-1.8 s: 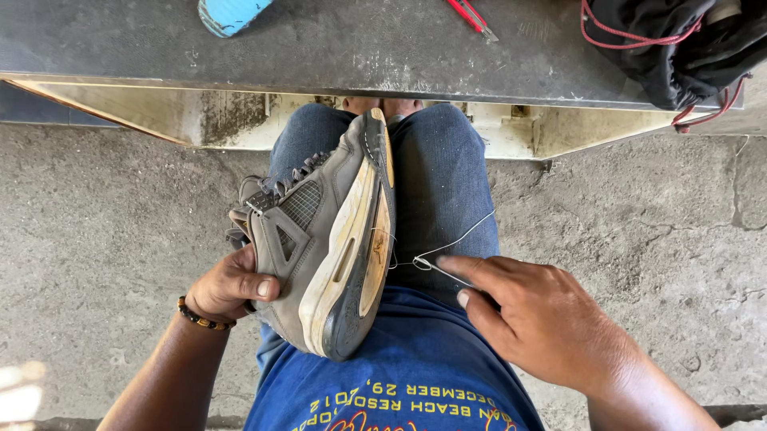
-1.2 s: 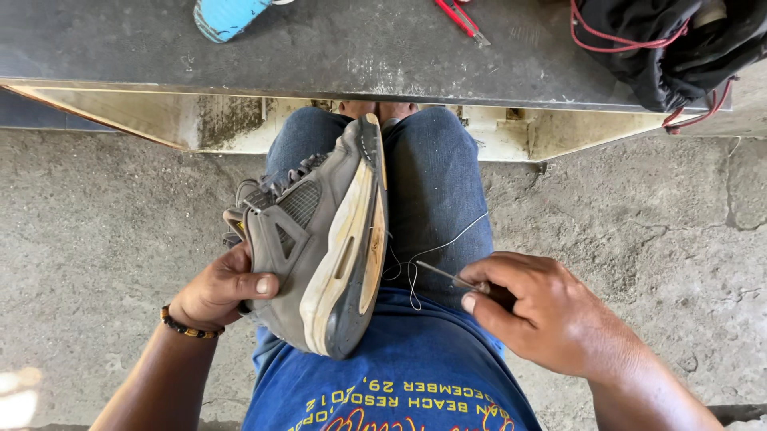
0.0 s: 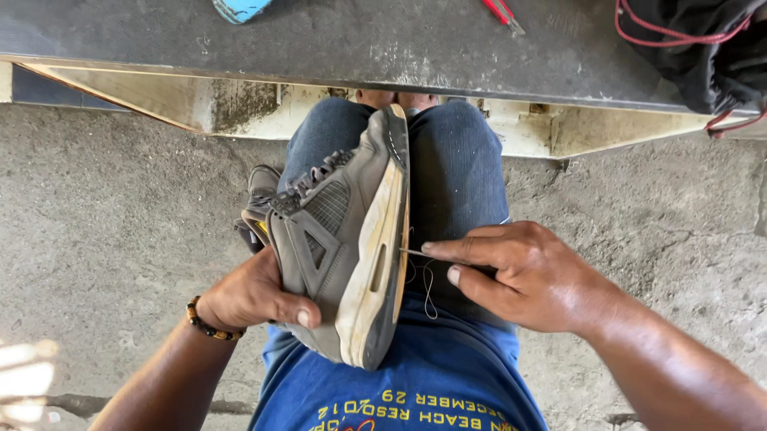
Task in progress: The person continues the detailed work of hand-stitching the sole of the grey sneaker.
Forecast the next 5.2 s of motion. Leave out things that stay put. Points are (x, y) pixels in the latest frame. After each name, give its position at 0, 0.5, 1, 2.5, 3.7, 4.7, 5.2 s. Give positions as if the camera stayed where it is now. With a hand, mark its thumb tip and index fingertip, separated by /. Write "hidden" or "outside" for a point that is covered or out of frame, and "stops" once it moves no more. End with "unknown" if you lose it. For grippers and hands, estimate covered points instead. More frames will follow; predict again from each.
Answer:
grey sneaker: (344, 237) (326, 204) (314, 187) (360, 252) (359, 242) (374, 252) (363, 238)
wooden-handled stitching awl: (448, 261) (437, 252) (421, 249) (460, 249) (447, 257) (461, 255) (500, 259)
white stitching thread: (427, 287) (427, 287) (427, 287) (427, 287) (427, 287) (437, 243) (448, 249)
left hand: (313, 327)/(347, 279) (344, 327)/(360, 264) (340, 313)/(361, 248) (280, 255)/(298, 261) (334, 261)/(350, 247) (340, 261)/(343, 249) (291, 265)/(284, 289)
right hand: (455, 277)/(421, 258) (447, 263)/(412, 254) (409, 261)/(400, 257) (448, 259)/(442, 255) (424, 284)/(426, 271) (438, 289)/(452, 269) (501, 268)/(497, 300)

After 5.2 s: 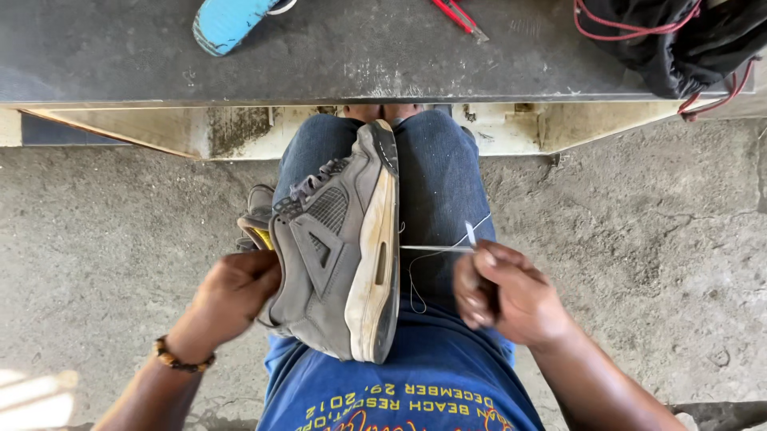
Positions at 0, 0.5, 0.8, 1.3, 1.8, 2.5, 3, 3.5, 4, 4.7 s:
wooden-handled stitching awl: (478, 254) (437, 243) (445, 242) (433, 245) (444, 261) (467, 282) (446, 251) (448, 248) (441, 246) (432, 243)
white stitching thread: (431, 249) (406, 240) (407, 241) (407, 243) (408, 253) (416, 248) (411, 246) (411, 245) (542, 229) (408, 252)
left hand: (285, 277)/(280, 300) (231, 272)/(193, 302) (235, 271)/(197, 300) (237, 272)/(199, 301) (228, 263)/(191, 297) (234, 266)/(200, 298) (237, 267)/(202, 299) (237, 267)/(206, 299) (223, 298)/(236, 305) (283, 312)/(294, 291)
right hand: (479, 262)/(479, 294) (431, 249)/(418, 236) (435, 253)/(425, 240) (445, 255)/(430, 246) (446, 278)/(431, 268) (467, 292)/(456, 289) (444, 259)/(433, 249) (448, 256)/(436, 248) (721, 349)/(687, 330) (420, 260)/(416, 276)

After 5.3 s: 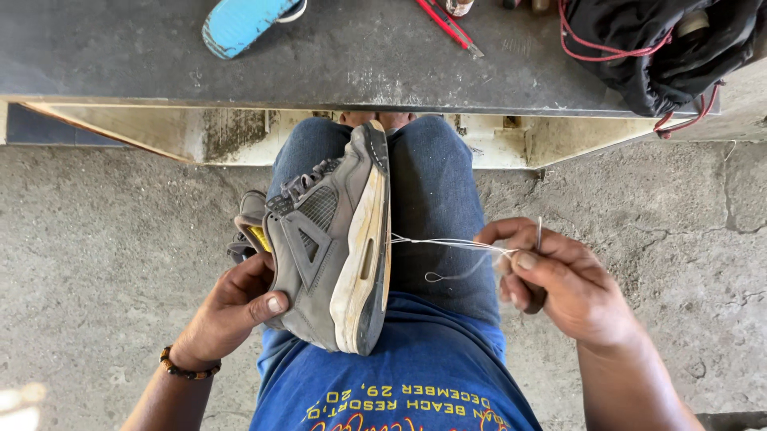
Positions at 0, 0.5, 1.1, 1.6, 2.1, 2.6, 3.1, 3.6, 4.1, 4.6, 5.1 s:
grey sneaker: (331, 239) (330, 239) (333, 240) (330, 236) (328, 242) (335, 238) (328, 242) (329, 242) (337, 241) (336, 228) (328, 224)
wooden-handled stitching awl: (537, 254) (521, 325) (502, 296) (487, 272) (412, 267) (500, 227) (433, 277) (425, 281) (430, 273) (412, 267) (414, 268)
white stitching thread: (449, 243) (446, 234) (487, 217) (420, 246) (398, 253) (423, 242) (406, 261) (406, 261) (406, 261) hidden hidden
left hand: (284, 307)/(299, 283) (284, 306)/(302, 278) (284, 306)/(305, 274) (268, 272)/(291, 288) (252, 274)/(223, 303) (262, 265)/(279, 269) (301, 320)/(325, 296) (300, 319)/(327, 296) (325, 327)/(338, 293) (353, 319)/(355, 264) (348, 306)/(359, 250)
right hand: (521, 270)/(515, 292) (534, 309)/(477, 244) (642, 223)/(649, 182) (463, 271)/(465, 300) (374, 291)/(419, 284) (482, 229)/(486, 211) (435, 300)/(414, 269) (427, 297)/(404, 272) (446, 288)/(412, 271) (429, 280)/(403, 271) (408, 278)/(413, 271)

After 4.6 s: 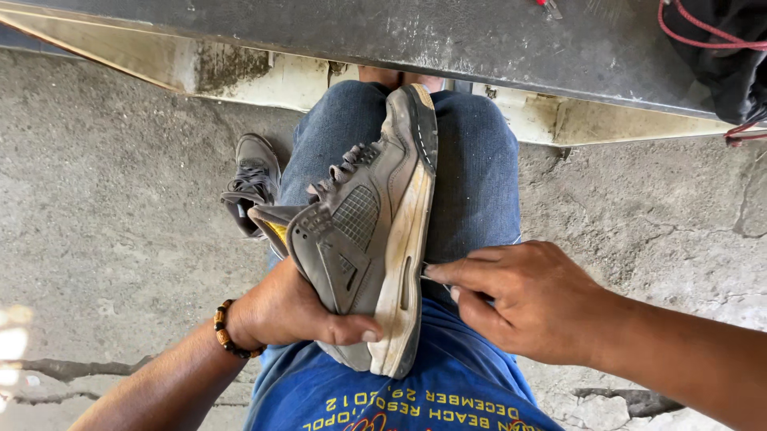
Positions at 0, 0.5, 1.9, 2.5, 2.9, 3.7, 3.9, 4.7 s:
grey sneaker: (363, 235) (358, 237) (379, 243) (384, 239) (386, 236) (367, 233) stops
wooden-handled stitching awl: (441, 280) (442, 278) hidden (473, 279) (472, 271) (464, 260) (476, 274) (490, 274)
white stitching thread: hidden hidden hidden (465, 281) (523, 248) (449, 262) (447, 267) (645, 302)
left hand: (373, 339)/(376, 268) (371, 334)/(385, 258) (320, 274)/(328, 270) (327, 266)/(343, 259) (317, 264)/(331, 262) (239, 242)/(194, 273) (240, 242)/(197, 271) (223, 244)/(203, 276)
right hand: (461, 300)/(430, 282) (435, 290)/(439, 280) (448, 312)/(460, 290) (445, 324)/(466, 277) (481, 297)/(473, 297) (476, 276)/(462, 259) (477, 289)/(461, 269) outside

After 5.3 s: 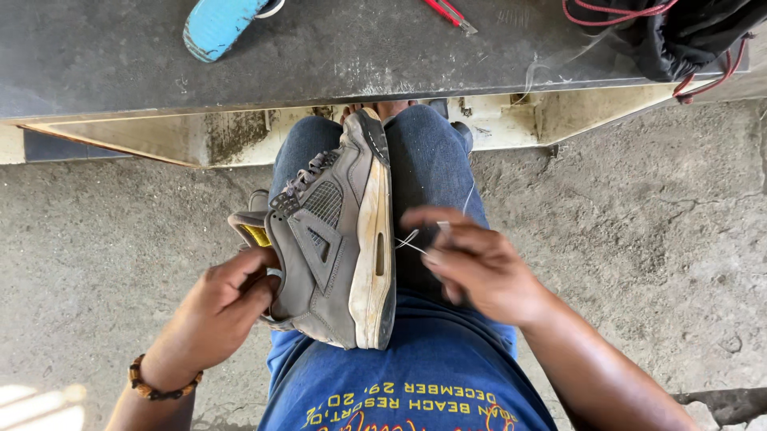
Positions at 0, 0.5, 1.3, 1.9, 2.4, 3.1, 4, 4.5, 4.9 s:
grey sneaker: (336, 233) (328, 233) (332, 236) (327, 238) (327, 242) (330, 247) (353, 184) (359, 177) (354, 176)
wooden-handled stitching awl: (448, 245) (405, 258) (451, 255) (420, 284) (398, 282) (421, 296) (386, 16) (401, 24) (401, 24)
red utility knife: (448, 13) (448, 13) (448, 13) (448, 13) (448, 13) (448, 13) (448, 13) outside outside
white stitching thread: (410, 241) (402, 257) (427, 186) stops
left hand: (270, 292)/(268, 296) (247, 274)/(209, 303) (317, 319)/(343, 281) (297, 321)/(331, 293) (285, 328)/(331, 277) (297, 339)/(344, 283) (365, 247)/(378, 211) (379, 232)/(390, 208) unknown
right hand: (439, 262)/(435, 271) (372, 297)/(417, 286) (468, 279)/(446, 271) (424, 302)/(400, 277) (415, 307)/(386, 274) (415, 311)/(388, 277) (378, 25)/(377, 1) (441, 17)/(448, 8) (444, 22)/(450, 12)

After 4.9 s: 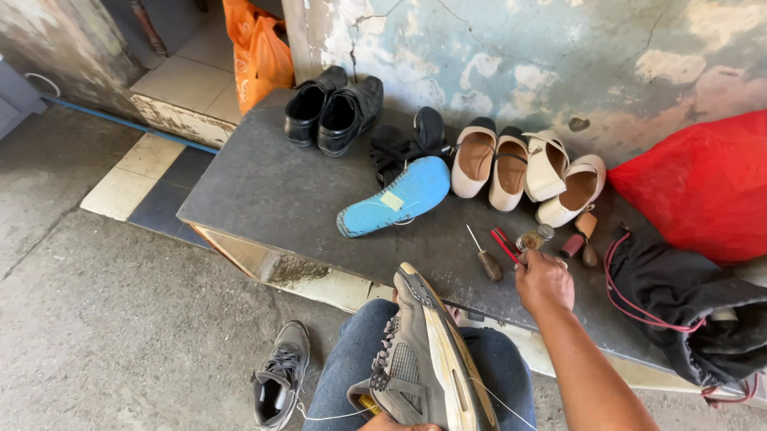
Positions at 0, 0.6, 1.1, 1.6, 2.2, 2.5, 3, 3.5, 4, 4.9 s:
grey sneaker: (425, 370) (426, 373) (436, 384) (437, 370) stops
red utility knife: (508, 247) (627, 401) outside outside outside outside outside outside outside outside
right hand: (516, 271)/(521, 265) (603, 430)/(589, 376) outside outside outside outside outside outside outside outside

